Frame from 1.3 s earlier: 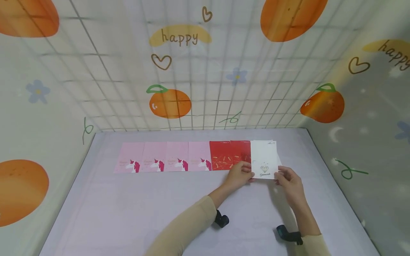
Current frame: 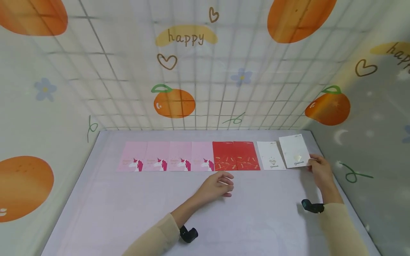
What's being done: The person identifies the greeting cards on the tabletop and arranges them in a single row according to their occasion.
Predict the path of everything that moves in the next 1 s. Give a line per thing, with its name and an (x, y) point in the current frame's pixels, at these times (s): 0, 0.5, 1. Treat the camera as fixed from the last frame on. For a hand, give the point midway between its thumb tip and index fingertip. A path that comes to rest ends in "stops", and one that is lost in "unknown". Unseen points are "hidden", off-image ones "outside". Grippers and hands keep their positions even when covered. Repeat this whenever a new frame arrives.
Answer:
left hand: (232, 182) (220, 182) (209, 182)

